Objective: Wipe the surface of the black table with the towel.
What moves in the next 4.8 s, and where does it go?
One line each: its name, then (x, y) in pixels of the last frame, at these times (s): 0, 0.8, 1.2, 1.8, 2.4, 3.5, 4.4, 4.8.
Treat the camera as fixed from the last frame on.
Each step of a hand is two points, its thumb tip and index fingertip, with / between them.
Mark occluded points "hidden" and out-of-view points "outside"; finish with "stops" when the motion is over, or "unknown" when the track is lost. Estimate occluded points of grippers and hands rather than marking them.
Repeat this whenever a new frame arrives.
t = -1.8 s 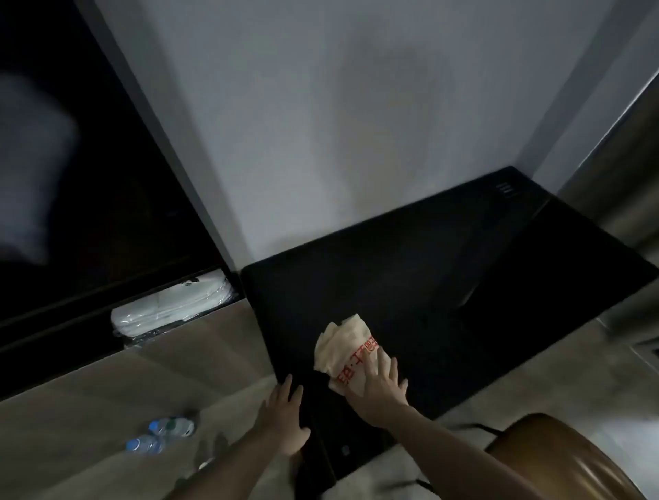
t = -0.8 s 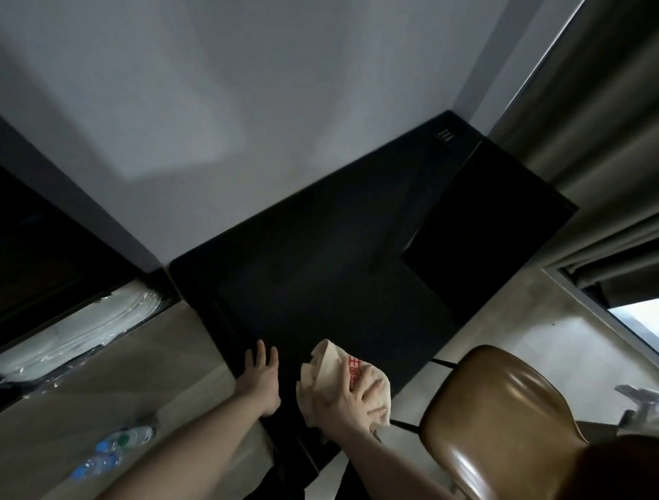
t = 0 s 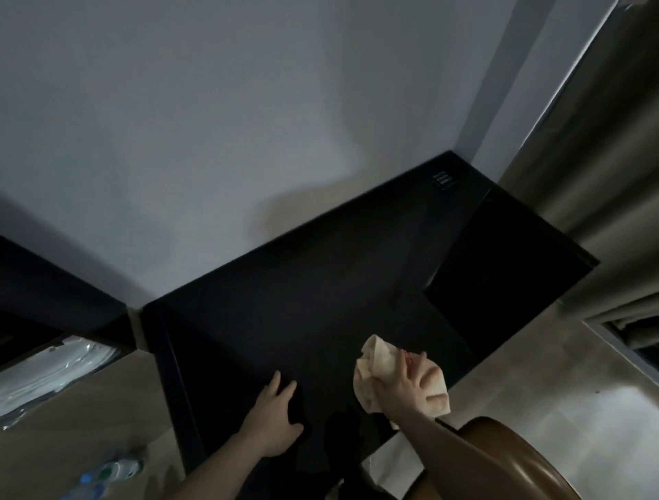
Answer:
beige towel with red lettering: (398, 379) (422, 361) (506, 291) (564, 247) (477, 321) (441, 324) (234, 497) (244, 488)
left hand: (304, 422)/(292, 377) (340, 364)/(333, 325) (408, 302)/(395, 275) (430, 276)/(418, 254) (366, 343)/(353, 312) (287, 424)/(290, 385) outside/(210, 456) outside/(245, 446)
right hand: (366, 373)/(400, 349) (394, 345)/(425, 336) (478, 276)/(504, 276) (539, 240)/(571, 238) (450, 317)/(468, 307) (410, 320)/(434, 310) outside/(268, 457) outside/(354, 454)

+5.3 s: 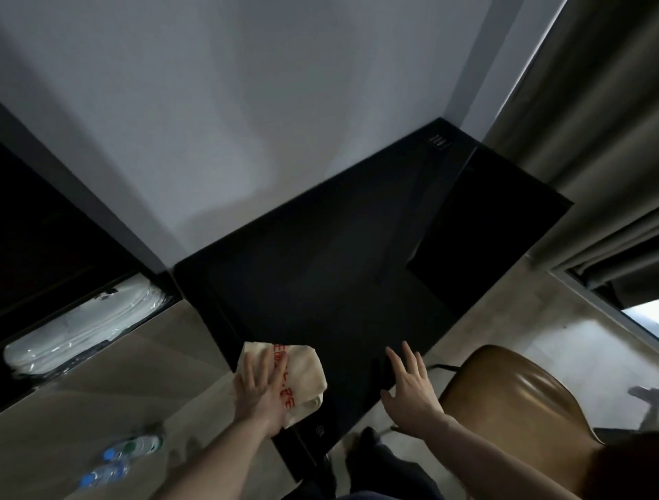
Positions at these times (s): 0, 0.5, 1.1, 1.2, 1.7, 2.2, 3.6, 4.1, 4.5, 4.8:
beige towel with red lettering: (281, 382) (281, 362) (376, 304) (377, 303) (377, 305) (417, 272) (468, 227) (510, 186) (519, 168) (523, 180)
left hand: (288, 407)/(274, 353) (298, 370)/(263, 339) (391, 325)/(363, 282) (385, 311)/(357, 286) (342, 376)/(319, 346) (384, 319)/(359, 290) (431, 272)/(396, 238) (465, 236)/(437, 209) (470, 237)/(438, 208) (466, 244)/(438, 218)
right hand: (383, 387)/(390, 343) (398, 355)/(399, 317) (440, 292)/(432, 262) (423, 295)/(414, 264) (358, 329)/(355, 292) (413, 284)/(402, 260) (459, 237)/(449, 218) (505, 193)/(495, 175) (509, 174)/(505, 158) (507, 185)/(510, 171)

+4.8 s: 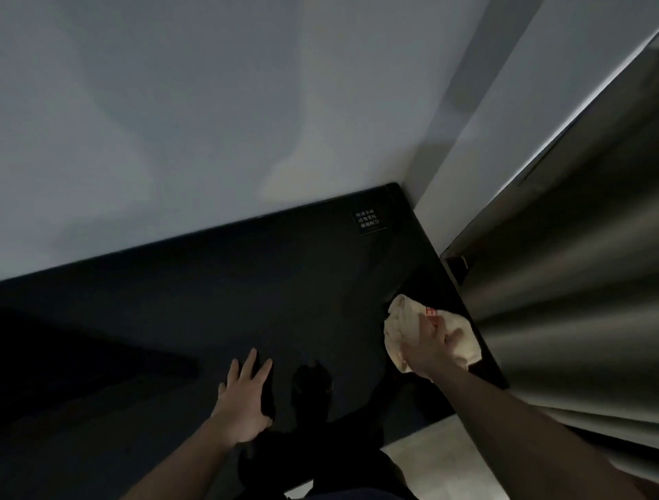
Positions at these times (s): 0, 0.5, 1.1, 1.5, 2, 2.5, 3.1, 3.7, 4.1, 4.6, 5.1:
beige towel with red lettering: (430, 335) (388, 401) (438, 324) (423, 332) (272, 447) (276, 428) (247, 443) outside outside outside outside
left hand: (272, 418)/(268, 355) (199, 445)/(213, 370) (225, 416)/(226, 349) (189, 433)/(196, 367) outside/(76, 428) outside/(67, 434) outside/(9, 464) outside outside outside outside
right hand: (401, 335)/(424, 311) (356, 402)/(385, 375) (396, 311)/(440, 305) (386, 315)/(422, 310) (235, 429)/(277, 407) (234, 410)/(281, 396) (204, 420)/(257, 408) outside outside outside outside

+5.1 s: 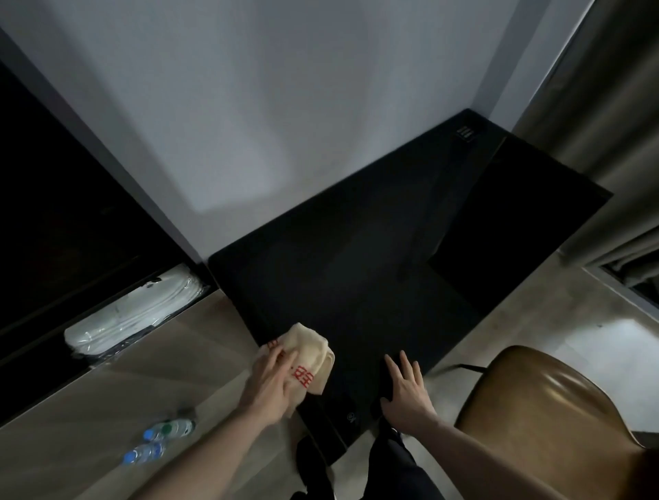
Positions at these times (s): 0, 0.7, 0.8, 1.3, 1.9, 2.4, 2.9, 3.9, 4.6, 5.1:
beige towel with red lettering: (297, 362) (354, 329) (372, 316) (374, 310) (372, 310) (427, 255) (469, 227) (487, 210) (545, 155) (560, 164)
left hand: (290, 380)/(293, 346) (358, 317)/(343, 297) (385, 301)/(361, 289) (338, 377)/(322, 344) (335, 388)/(322, 349) (387, 338)/(371, 301) (403, 332)/(377, 294) (445, 279)/(421, 251) (501, 237)/(472, 208) (498, 238)/(472, 205)
right hand: (385, 396)/(390, 353) (450, 358)/(445, 318) (460, 348)/(453, 309) (384, 334)/(374, 291) (358, 340)/(349, 299) (422, 282)/(409, 249) (459, 246)/(453, 217) (477, 236)/(467, 203) (534, 174)/(529, 148) (552, 184)/(543, 162)

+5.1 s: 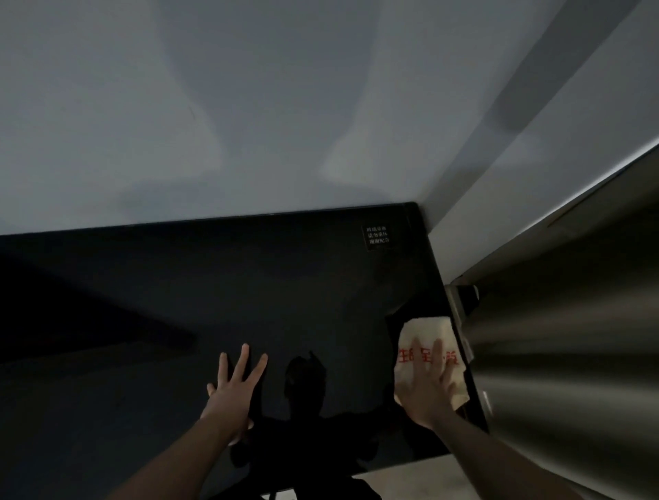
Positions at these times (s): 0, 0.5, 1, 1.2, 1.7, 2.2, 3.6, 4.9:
beige towel with red lettering: (430, 363) (429, 332) (314, 340) (277, 347) (270, 351) (278, 347) (52, 401) outside
left hand: (247, 422)/(261, 353) (248, 423)/(261, 352) (156, 437)/(170, 373) (109, 442)/(124, 377) (65, 452)/(103, 379) (69, 449)/(107, 377) (12, 447)/(53, 387) outside
right hand: (396, 385)/(416, 343) (393, 344)/(413, 308) (273, 369)/(289, 325) (241, 379)/(255, 332) (241, 378)/(268, 335) (254, 356)/(289, 318) (100, 473)/(163, 432) outside

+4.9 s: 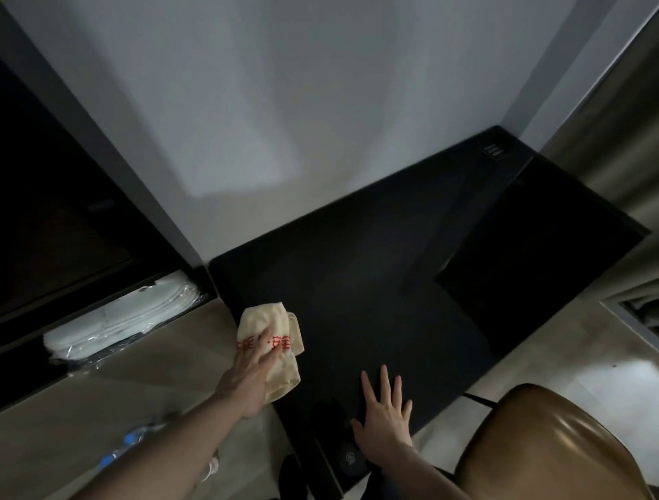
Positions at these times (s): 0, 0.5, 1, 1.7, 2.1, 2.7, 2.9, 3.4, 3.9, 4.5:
beige towel with red lettering: (269, 348) (313, 320) (366, 287) (365, 289) (361, 286) (412, 256) (413, 254) (437, 242) (504, 203) (501, 215)
left hand: (263, 387)/(282, 336) (322, 350)/(322, 304) (385, 317)/(374, 283) (355, 410)/(328, 356) (374, 381)/(324, 340) (374, 382)/(327, 337) (375, 384)/(327, 338) (419, 323)/(395, 284) (463, 288)/(427, 253) (460, 291)/(426, 253)
right hand: (353, 418)/(367, 369) (408, 382)/(418, 332) (460, 342)/(455, 302) (380, 339)/(366, 293) (360, 320)/(343, 286) (415, 282)/(399, 256) (402, 283)/(392, 251) (437, 271)/(422, 243) (500, 227)/(488, 202) (491, 237)/(485, 221)

